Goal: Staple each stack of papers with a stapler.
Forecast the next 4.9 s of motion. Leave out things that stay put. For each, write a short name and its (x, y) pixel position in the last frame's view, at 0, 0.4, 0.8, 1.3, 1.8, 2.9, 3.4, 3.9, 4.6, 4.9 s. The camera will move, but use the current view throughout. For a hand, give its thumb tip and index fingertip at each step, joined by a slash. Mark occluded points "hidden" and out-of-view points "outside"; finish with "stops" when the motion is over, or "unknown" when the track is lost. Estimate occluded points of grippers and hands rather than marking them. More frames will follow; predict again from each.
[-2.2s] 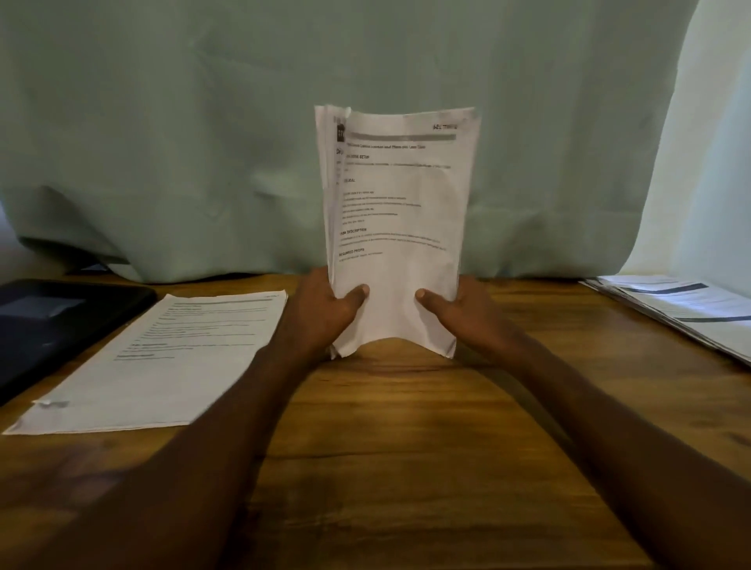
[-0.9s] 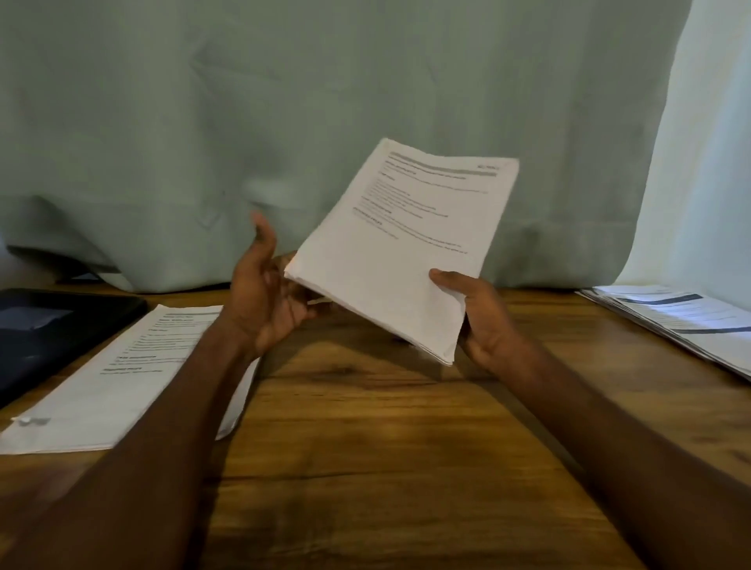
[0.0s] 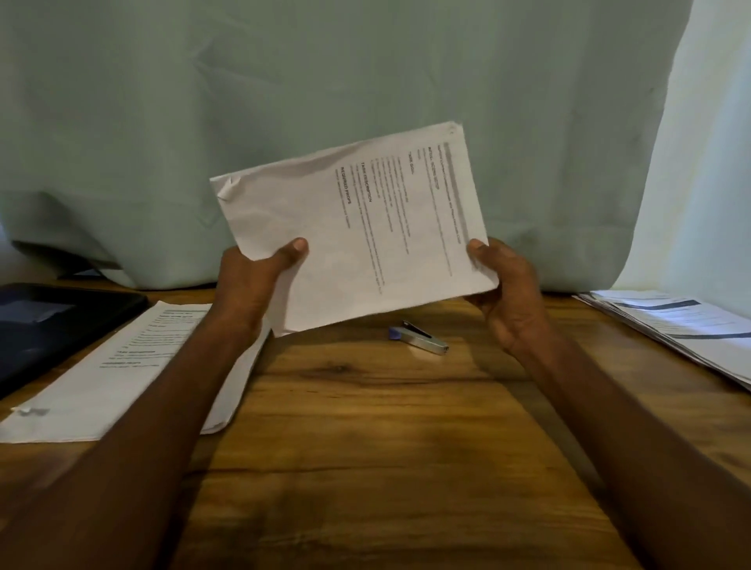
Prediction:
paper stack with light grey header: (358, 229) (382, 272) (371, 274) (365, 256) (373, 271) (374, 390) (367, 430) (379, 424) (396, 393) (334, 370)
left hand: (303, 239)/(279, 228) (320, 258)/(298, 250) (334, 267)/(313, 258) (325, 279)/(302, 261) (335, 289)/(307, 276) (315, 273)/(314, 308) (360, 299)/(361, 314) (355, 296)/(352, 312) (344, 296)/(348, 305) (299, 299)/(299, 297)
right hand: (471, 247)/(462, 241) (430, 293)/(433, 266) (409, 291)/(417, 272) (413, 297)/(424, 281) (414, 308)/(421, 285) (448, 337)/(436, 320) (425, 357)/(413, 344) (423, 344)/(416, 334) (436, 280)/(431, 298) (455, 282)/(448, 287)

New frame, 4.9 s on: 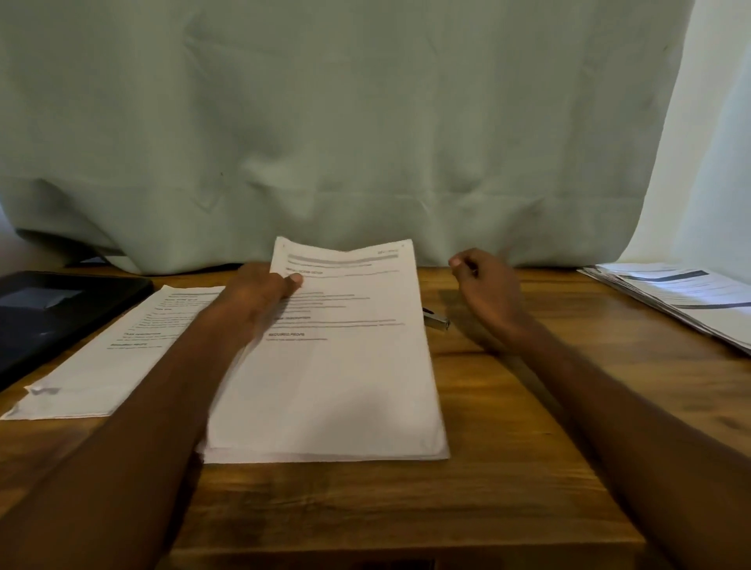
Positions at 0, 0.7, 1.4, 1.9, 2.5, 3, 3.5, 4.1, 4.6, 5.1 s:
paper stack with light grey header: (338, 347) (362, 364) (368, 400) (374, 417) (378, 423) (381, 422) (382, 424) (383, 424) (385, 421) (381, 410)
small silver and blue stapler: (434, 319) (467, 273) (416, 281) (412, 294) (409, 283) (410, 298) (404, 301) (404, 304) (405, 300) (403, 278)
left hand: (302, 278)/(301, 276) (333, 291)/(327, 295) (376, 303)/(376, 293) (381, 290)/(385, 290) (378, 298)/(378, 292) (380, 295)/(377, 292) (381, 299)/(382, 296) (381, 303)/(379, 298) (378, 303)/(374, 299) (362, 296)/(356, 299)
right hand: (456, 257)/(450, 262) (471, 271)/(460, 262) (393, 301)/(396, 283) (395, 319)/(397, 306) (406, 288)/(400, 276) (395, 312)/(392, 284) (390, 310)/(388, 288) (389, 312)/(386, 289) (393, 309)/(391, 286) (404, 276)/(398, 275)

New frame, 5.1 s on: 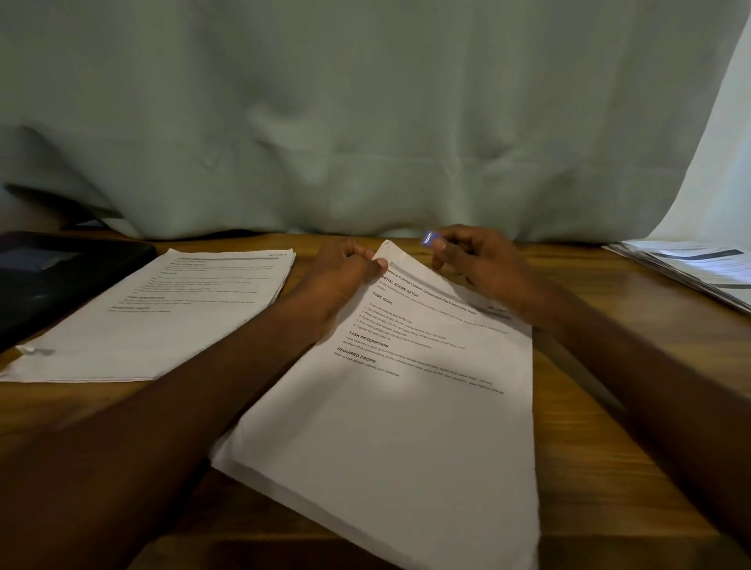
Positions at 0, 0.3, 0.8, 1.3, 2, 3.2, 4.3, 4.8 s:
paper stack with light grey header: (405, 385) (414, 389) (395, 388) (389, 329) (351, 239) (348, 220) (204, 303) (204, 301)
small silver and blue stapler: (439, 242) (450, 258) (466, 279) (479, 290) stops
left hand: (386, 264)/(379, 267) (394, 267)/(387, 270) (390, 262)/(379, 269) (342, 222)/(334, 228) (323, 232)/(311, 217) (244, 279)/(257, 269) (87, 299)/(67, 296) (112, 301)/(101, 285)
right hand: (434, 242)/(426, 242) (447, 254)/(447, 264) (447, 281)/(454, 279) (478, 193)/(460, 221) (426, 283)/(411, 276) (395, 275)/(393, 243) (256, 319)/(277, 279) (278, 299)/(277, 282)

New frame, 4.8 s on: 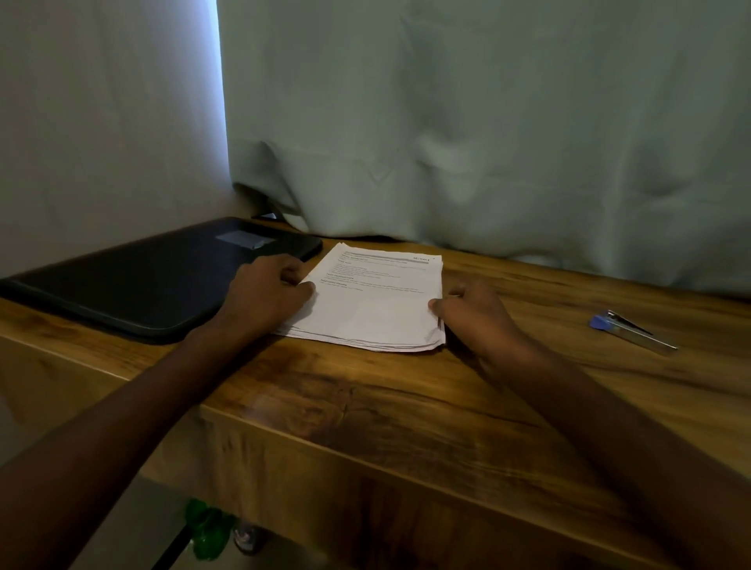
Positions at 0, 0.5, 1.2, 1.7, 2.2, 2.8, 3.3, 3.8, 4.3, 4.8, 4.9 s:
left hand: (312, 281)/(303, 268) (332, 343)/(330, 252) (325, 325)/(316, 255) (427, 307)/(416, 270) outside/(730, 344) outside outside outside outside outside outside
right hand: (434, 303)/(432, 288) (424, 282)/(434, 267) (406, 301)/(420, 292) (477, 298)/(472, 274) outside outside outside outside outside outside outside

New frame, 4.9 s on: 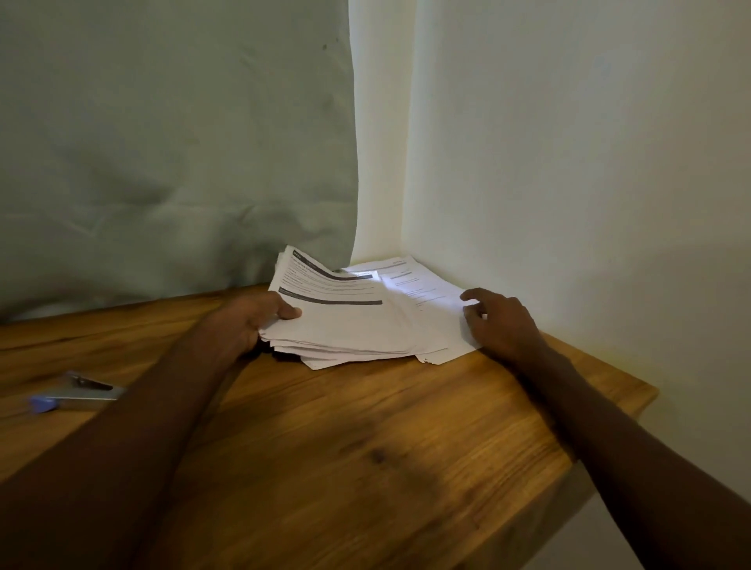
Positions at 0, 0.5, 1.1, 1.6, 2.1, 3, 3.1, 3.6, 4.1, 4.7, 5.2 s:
paper stack with black printed bands: (343, 310) (363, 309) (331, 306) (340, 279) (385, 303) (368, 319) (368, 319) (364, 303) (360, 320) (371, 266) (303, 279)
left hand: (298, 320)/(302, 308) (323, 329)/(322, 316) (287, 321)/(281, 311) (293, 313)/(304, 312) (353, 308)/(354, 294) (330, 320)/(330, 303) (329, 316)/(331, 301) (327, 298)/(328, 283) (325, 314)/(326, 299) (340, 294)/(335, 278) (269, 289)/(268, 281)
right hand: (472, 308)/(462, 298) (459, 317)/(462, 307) (501, 305)/(505, 297) (509, 283)/(507, 275) (484, 284)/(478, 277) (461, 294)/(448, 295) (456, 298)/(446, 298) (455, 324)/(439, 301) (460, 277)/(436, 299) (452, 289)/(440, 291) (451, 320)/(446, 313)

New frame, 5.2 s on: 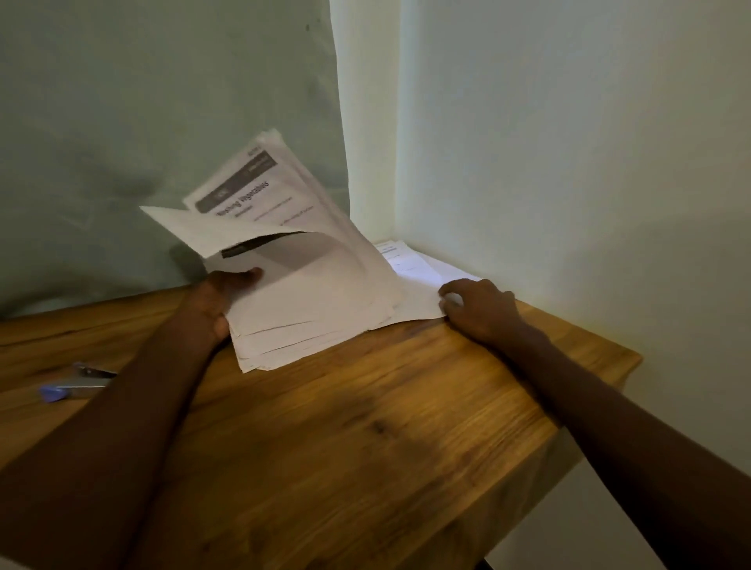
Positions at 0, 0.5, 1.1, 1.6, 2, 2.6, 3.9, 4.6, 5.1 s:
paper stack with black printed bands: (299, 264) (304, 268) (298, 280) (290, 272) (15, 252) outside outside outside outside
left hand: (265, 276)/(264, 268) (277, 283)/(270, 266) (266, 296)/(262, 277) (256, 296)/(245, 273) outside outside outside outside outside
right hand: (445, 299)/(440, 293) (456, 295)/(444, 273) (435, 290)/(431, 297) (410, 264)/(406, 265) (136, 263)/(137, 243) outside (40, 271)/(39, 243) (18, 284)/(22, 256) outside

